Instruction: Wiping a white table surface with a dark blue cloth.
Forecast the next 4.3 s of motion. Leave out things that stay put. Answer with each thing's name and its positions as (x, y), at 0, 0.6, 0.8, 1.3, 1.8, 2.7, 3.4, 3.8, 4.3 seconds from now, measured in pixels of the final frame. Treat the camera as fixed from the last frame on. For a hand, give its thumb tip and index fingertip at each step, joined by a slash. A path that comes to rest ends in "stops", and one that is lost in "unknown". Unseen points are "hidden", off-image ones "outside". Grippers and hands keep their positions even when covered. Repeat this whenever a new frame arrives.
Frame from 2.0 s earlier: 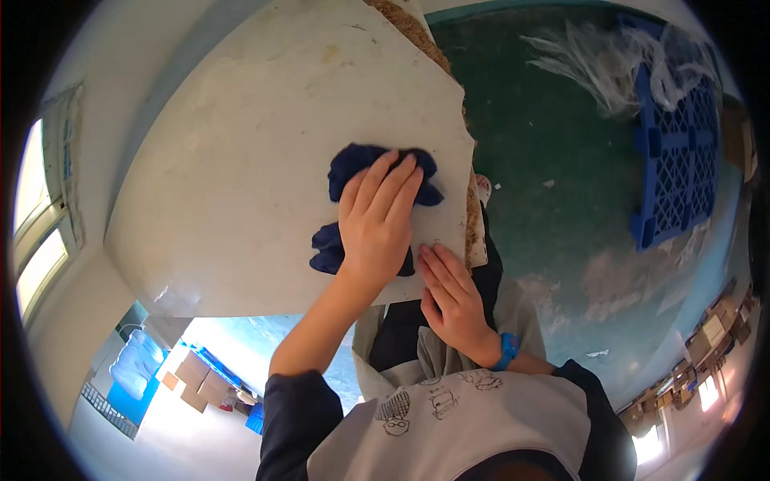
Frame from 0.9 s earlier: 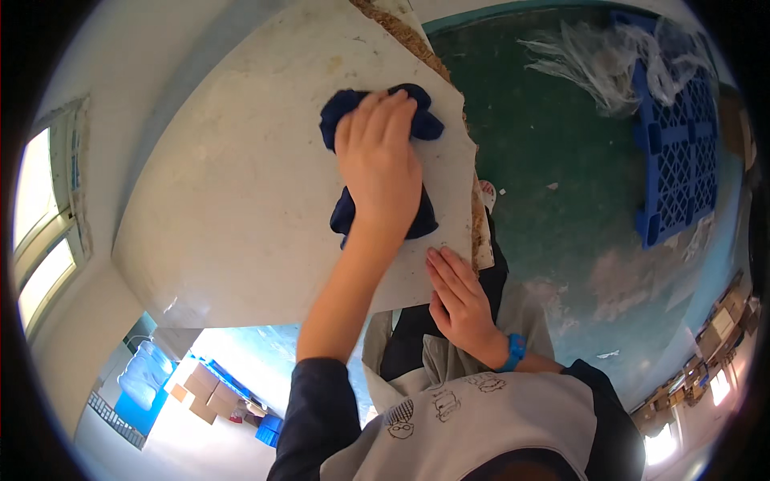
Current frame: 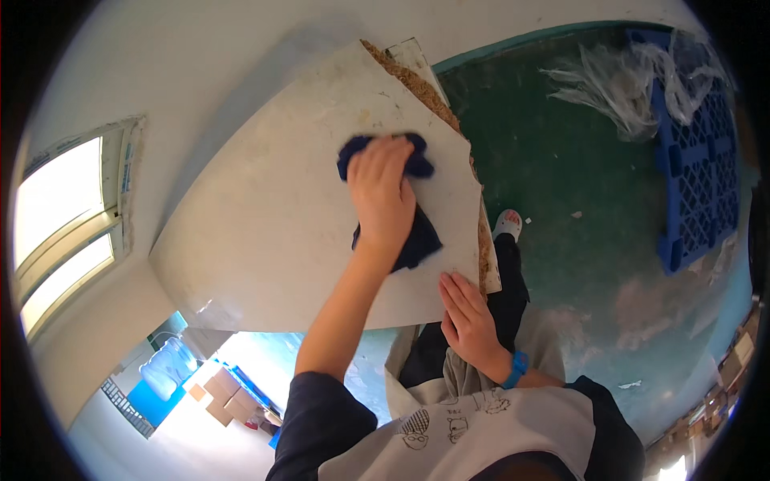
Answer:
dark blue cloth: (392, 198) (367, 146) (402, 229) (414, 232) (407, 202) (337, 144) (327, 137) (335, 125) (348, 122)
left hand: (396, 168)/(407, 144) (368, 124)/(370, 95) (403, 232)/(416, 202) (411, 246)/(425, 217) (414, 218)/(421, 184) (321, 119)/(314, 92) (324, 110)/(324, 82) (333, 95)/(332, 68) (339, 90)/(350, 65)
right hand: (451, 312)/(442, 285) (447, 318)/(439, 292) (442, 324)/(436, 296) (444, 337)/(438, 310) (450, 339)/(441, 313) (454, 332)/(443, 303) (450, 327)/(441, 298) (446, 324)/(437, 296) unknown

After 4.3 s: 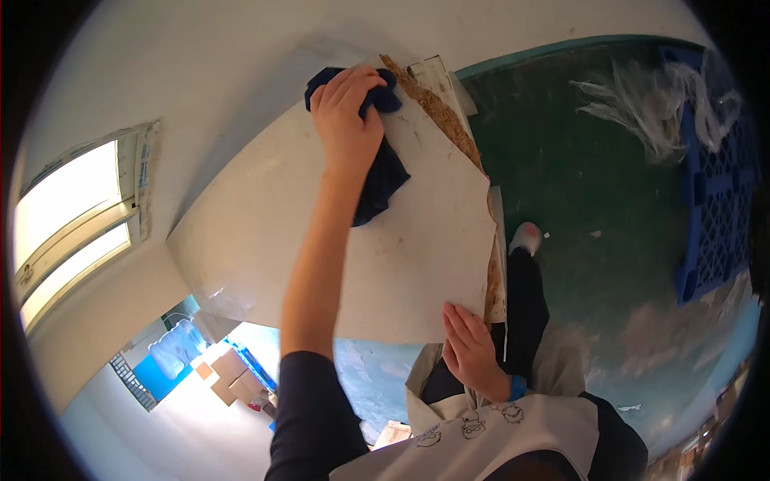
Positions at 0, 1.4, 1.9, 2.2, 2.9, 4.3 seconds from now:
dark blue cloth: (363, 138) (365, 162) (383, 187) (381, 180) (416, 248) (397, 190)
left hand: (355, 103)/(367, 78) (365, 136)/(376, 111) (385, 170)/(404, 148) (386, 156)/(397, 125) (442, 251)/(459, 234) (412, 174)/(417, 132)

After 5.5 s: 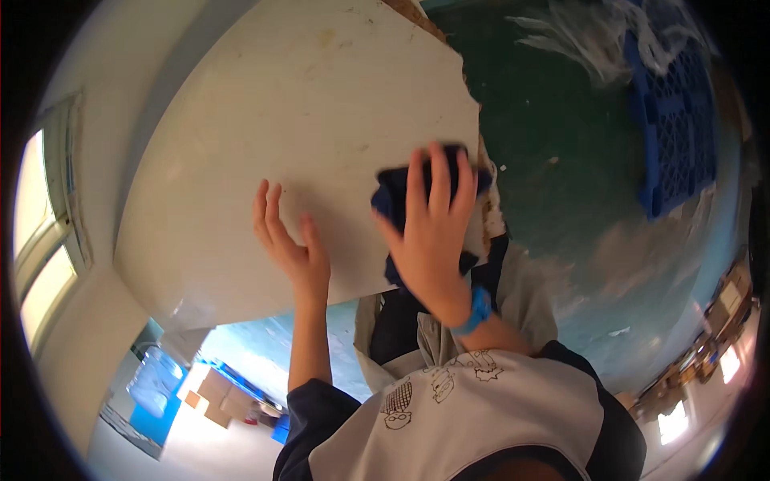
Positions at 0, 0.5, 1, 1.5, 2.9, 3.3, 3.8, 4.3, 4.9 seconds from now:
dark blue cloth: (427, 210) (447, 189) (457, 223) (458, 259) (485, 204) (483, 176) (481, 200) (483, 137) (485, 135)
right hand: (383, 214)/(411, 155) (429, 191)/(449, 180) (441, 201)/(463, 199) (449, 255)/(457, 242) (484, 205)/(487, 192) (485, 172)/(488, 158) (482, 187)/(485, 177) (479, 128)/(483, 115) (481, 130)/(486, 121)

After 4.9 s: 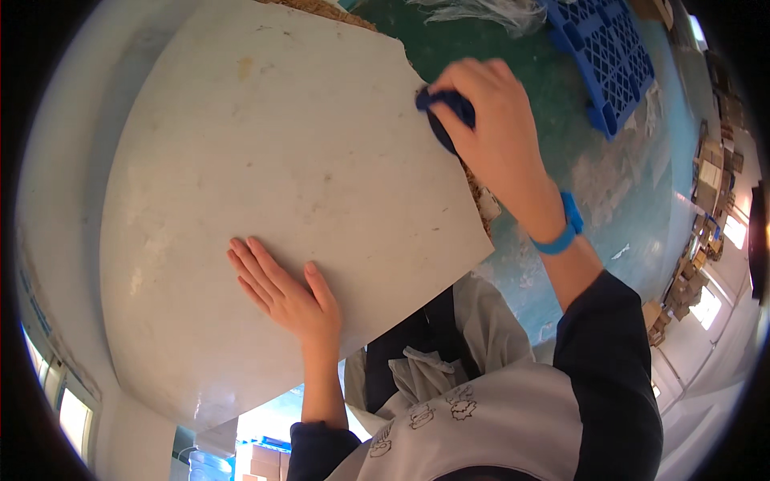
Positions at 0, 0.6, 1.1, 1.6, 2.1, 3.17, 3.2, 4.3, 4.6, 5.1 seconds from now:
dark blue cloth: (449, 115) (460, 137) (433, 84) (463, 145) (487, 204) (513, 270) (505, 271) (456, 233) (457, 224) (455, 242)
right hand: (443, 112)/(446, 101) (448, 128)/(451, 116) (425, 84)/(426, 70) (452, 141)/(453, 127) (483, 206)/(480, 198) (511, 285)/(505, 275) (500, 296)/(492, 287) (444, 219)/(455, 211) (440, 220)/(448, 215) (449, 234)/(455, 229)

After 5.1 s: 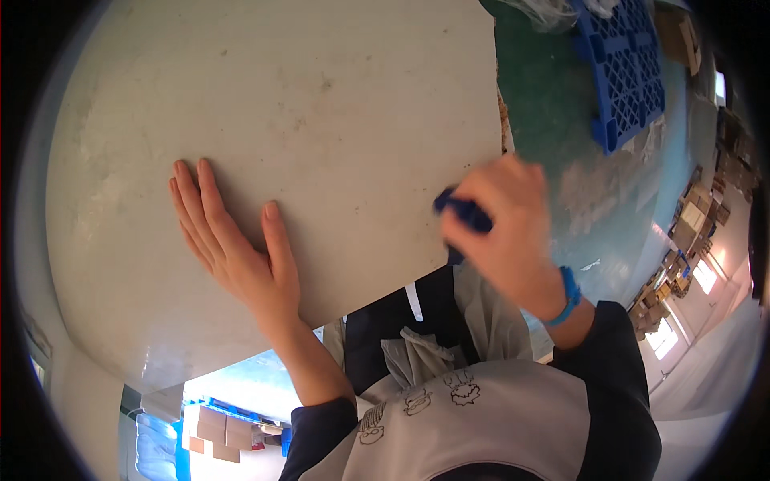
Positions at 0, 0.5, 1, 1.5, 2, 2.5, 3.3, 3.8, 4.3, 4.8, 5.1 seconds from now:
dark blue cloth: (467, 214) (479, 209) (502, 179) (511, 162) (480, 202) (497, 209) (474, 191) (515, 197) (648, 308) (402, 155) (353, 170)
right hand: (459, 203)/(471, 197) (461, 204)/(467, 198) (494, 164)/(503, 153) (490, 157)/(498, 147) (465, 204)/(471, 196) (454, 231)/(461, 229) (444, 186)/(458, 185) (512, 181)/(525, 172) (709, 347)/(723, 283) (557, 206)/(541, 165) (422, 202)/(445, 83)

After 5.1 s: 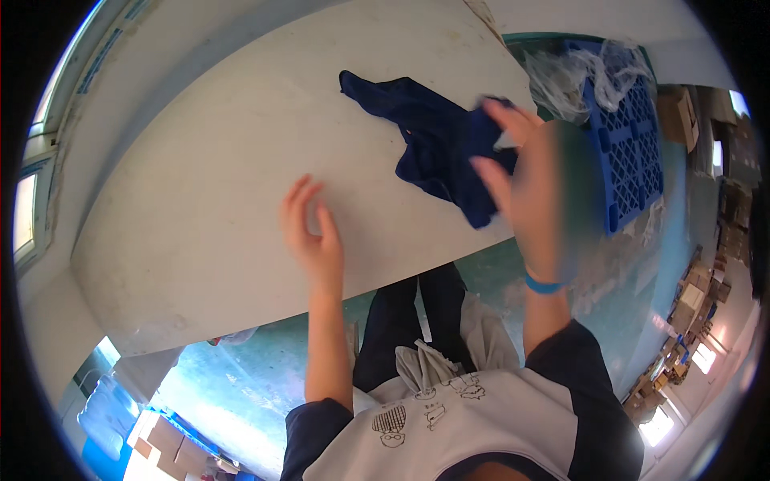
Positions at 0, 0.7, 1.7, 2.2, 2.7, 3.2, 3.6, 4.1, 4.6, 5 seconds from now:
dark blue cloth: (443, 142) (445, 31) outside (561, 243) (535, 304) (612, 199) (482, 326) (484, 428) (491, 433) (612, 346)
right hand: (473, 167)/(490, 107) (424, 22)/outside unknown

